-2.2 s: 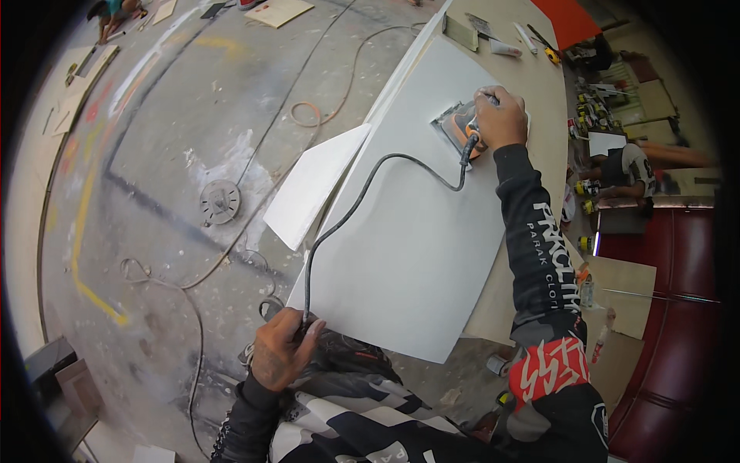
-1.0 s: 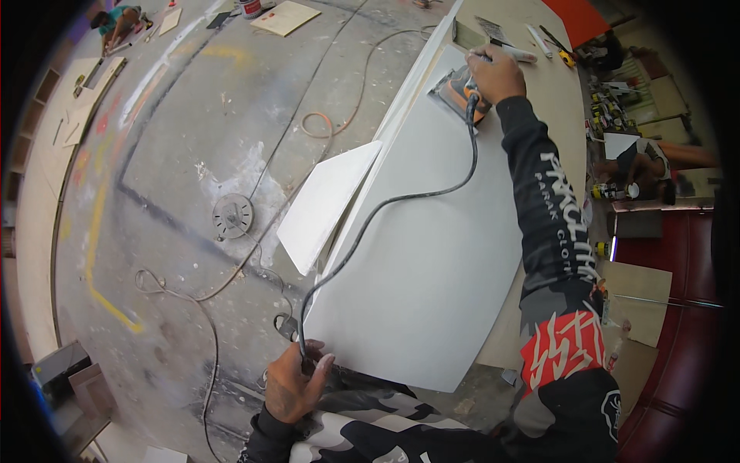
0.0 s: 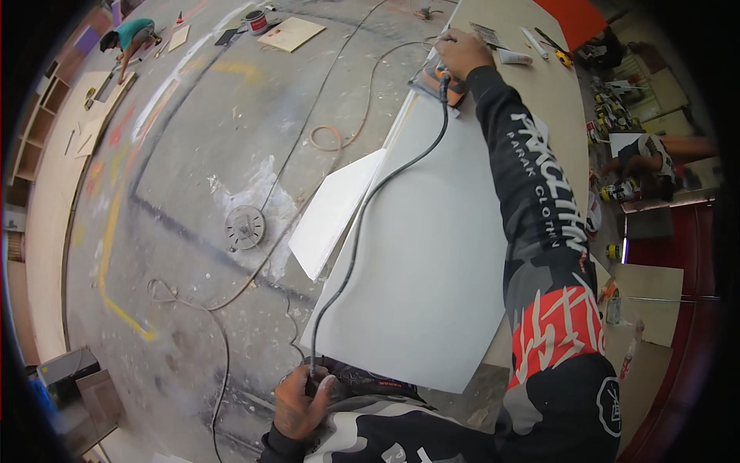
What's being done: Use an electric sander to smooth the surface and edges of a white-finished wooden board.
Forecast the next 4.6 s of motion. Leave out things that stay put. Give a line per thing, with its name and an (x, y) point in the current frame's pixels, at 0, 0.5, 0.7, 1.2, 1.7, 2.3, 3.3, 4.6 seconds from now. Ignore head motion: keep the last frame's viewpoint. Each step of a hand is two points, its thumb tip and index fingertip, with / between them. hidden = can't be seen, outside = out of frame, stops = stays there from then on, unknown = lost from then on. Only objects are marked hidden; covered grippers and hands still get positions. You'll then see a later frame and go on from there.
orange and grey electric sander: (441, 81) (395, 97) (376, 104) (372, 109) (401, 104) (459, 69) (415, 90) (297, 174)
black sander power cord: (368, 199) (301, 188) (279, 181) (276, 196) (322, 233) (435, 243) (356, 244) (243, 275)
left hand: (330, 382)/(320, 376) (271, 370)/(267, 377) (263, 356)/(260, 362) (285, 362)/(282, 362) (346, 374)/(342, 375) (421, 386)/(410, 378) (355, 394)/(347, 397) (238, 370)/(234, 367)
right hand: (439, 42)/(447, 38) (386, 66)/(392, 62) (370, 73)/(373, 67) (364, 77)/(367, 70) (394, 69)/(395, 58) (453, 36)/(454, 30) (405, 56)/(412, 49) (291, 148)/(293, 139)

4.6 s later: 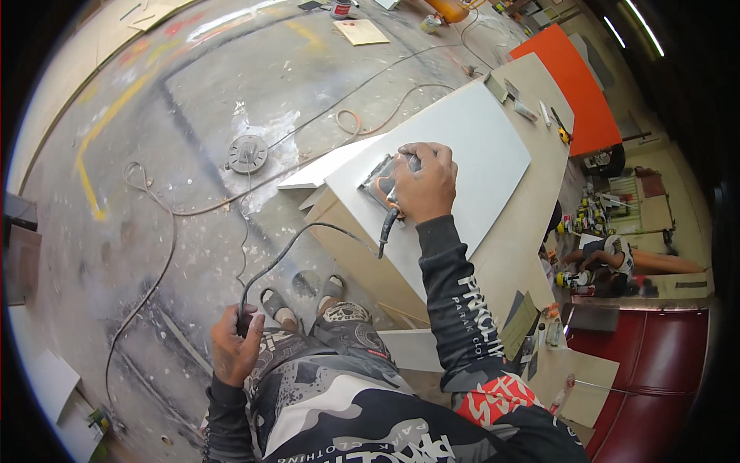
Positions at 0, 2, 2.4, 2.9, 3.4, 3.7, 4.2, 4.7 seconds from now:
orange and grey electric sander: (391, 185) (470, 127) (479, 125) (472, 144) (475, 146) (476, 153) stops
black sander power cord: (296, 235) (393, 264) (403, 265) (404, 263) (409, 249) (403, 248) (393, 246) (399, 246)
left hand: (258, 318)/(251, 313) (371, 333)/(358, 315) (371, 335)/(358, 317) (366, 347)/(355, 329) (371, 342)/(362, 322) (361, 340)/(351, 321) (350, 335)/(341, 316) (354, 332)/(346, 314)
right hand: (399, 164)/(402, 157) (479, 101)/(480, 100) (493, 100)/(493, 96) (481, 119)/(482, 114) (489, 121)/(494, 119) (489, 129)/(491, 124) stops

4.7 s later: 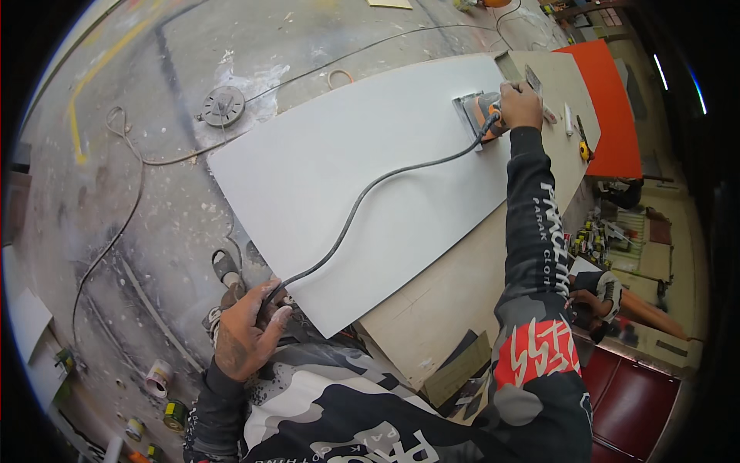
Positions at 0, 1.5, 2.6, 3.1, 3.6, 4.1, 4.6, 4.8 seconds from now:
orange and grey electric sander: (486, 115) (465, 100) (449, 107) (448, 106) (448, 100) (496, 110) (492, 110) (482, 107)
black sander power cord: (365, 193) (343, 182) (333, 182) (329, 178) (328, 177) (387, 199) (377, 201) (363, 198)
left hand: (283, 313)/(275, 284) (283, 317)/(272, 287) (286, 315)/(276, 287) (287, 315)/(277, 287) (287, 317)/(274, 288) (305, 327)/(294, 294) (297, 327)/(286, 295) (296, 328)/(286, 295)
right hand: (501, 85)/(504, 82) (482, 67)/(485, 62) (469, 73)/(472, 68) (468, 73)/(472, 68) (469, 66)/(474, 60) (517, 83)/(520, 81) (510, 83)/(511, 80) (505, 79)/(507, 75)

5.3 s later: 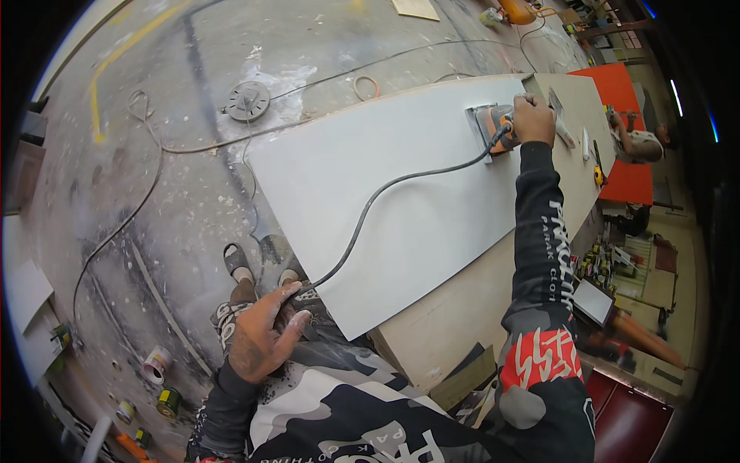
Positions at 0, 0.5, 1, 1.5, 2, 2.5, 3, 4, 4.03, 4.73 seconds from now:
orange and grey electric sander: (497, 126) (492, 120) (475, 121) (366, 126) (457, 99) (494, 103) (530, 115) (537, 137) (541, 142) (552, 147)
black sander power cord: (377, 194) (372, 192) (356, 188) (256, 202) (298, 188) (381, 176) (451, 182) (462, 203) (465, 207) (489, 226)
left hand: (303, 319)/(295, 288) (305, 317)/(298, 285) (293, 315)/(285, 288) (251, 306)/(244, 289) (285, 302)/(278, 286) (318, 307)/(312, 284) (361, 308)/(353, 271) (355, 301)/(350, 270) (357, 302)/(351, 271) (381, 321)/(377, 287)
right hand: (518, 99)/(521, 96) (511, 91)/(514, 88) (496, 93)/(499, 89) (350, 132)/(359, 118) (458, 93)/(462, 88) (515, 81)/(518, 78) (556, 93)/(560, 93) (544, 130)/(556, 112) (544, 141)/(559, 119) (556, 150)/(559, 130)

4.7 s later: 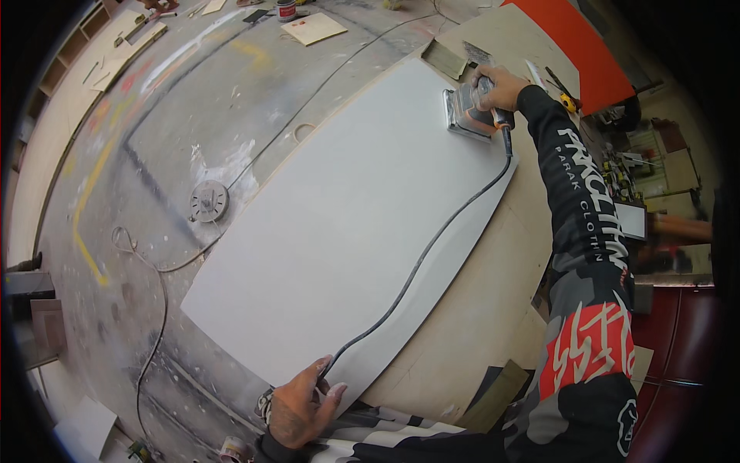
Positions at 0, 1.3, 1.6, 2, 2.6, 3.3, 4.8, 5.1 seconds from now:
orange and grey electric sander: (478, 108) (486, 112) (490, 113) (474, 99) (483, 103) (481, 107) (454, 99) (481, 115)
black sander power cord: (429, 247) (408, 237) (411, 238) (413, 240) (433, 251) (417, 246) (397, 237) (397, 235)
left hand: (343, 390)/(327, 361) (343, 398)/(342, 370) (342, 403)/(344, 375) (353, 414)/(356, 387) (361, 421)/(366, 393) (344, 415)/(352, 387) (360, 405)/(365, 379) (349, 399)/(353, 374)
right hand: (483, 108)/(476, 84) (488, 99)/(489, 83) (493, 102)/(498, 90) (477, 90)/(480, 73) (487, 93)/(490, 78) (486, 94)/(489, 80) (455, 88)/(461, 72) (483, 103)/(490, 89)

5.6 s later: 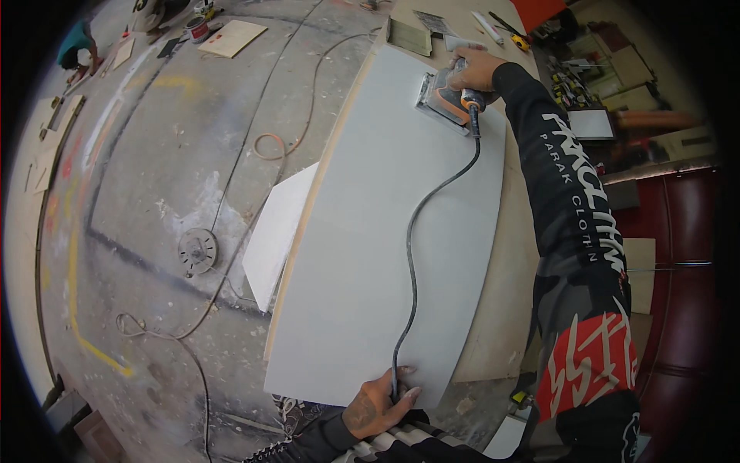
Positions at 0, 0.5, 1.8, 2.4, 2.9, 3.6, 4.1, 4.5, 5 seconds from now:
orange and grey electric sander: (451, 93) (420, 89) (479, 115) (458, 99) (459, 102) (452, 101) (434, 89) (464, 96) (480, 123)
black sander power cord: (409, 241) (422, 237) (428, 240) (413, 239) (410, 234) (413, 235) (421, 243) (419, 245) (415, 235)
left hand: (415, 392)/(408, 369) (430, 386)/(423, 364) (419, 380)/(410, 358) (420, 383)/(412, 362) (420, 384)/(409, 361) (424, 382)/(413, 360) (431, 385)/(420, 365) (414, 385)/(403, 366) (400, 374)/(389, 356)
right hand: (452, 86)/(452, 65) (415, 82)/(413, 57) (484, 105)/(485, 83) (460, 88)/(461, 66) (461, 90)/(466, 71) (456, 92)/(456, 71) (435, 79)/(432, 55) (461, 85)/(465, 63) (481, 114)/(484, 95)

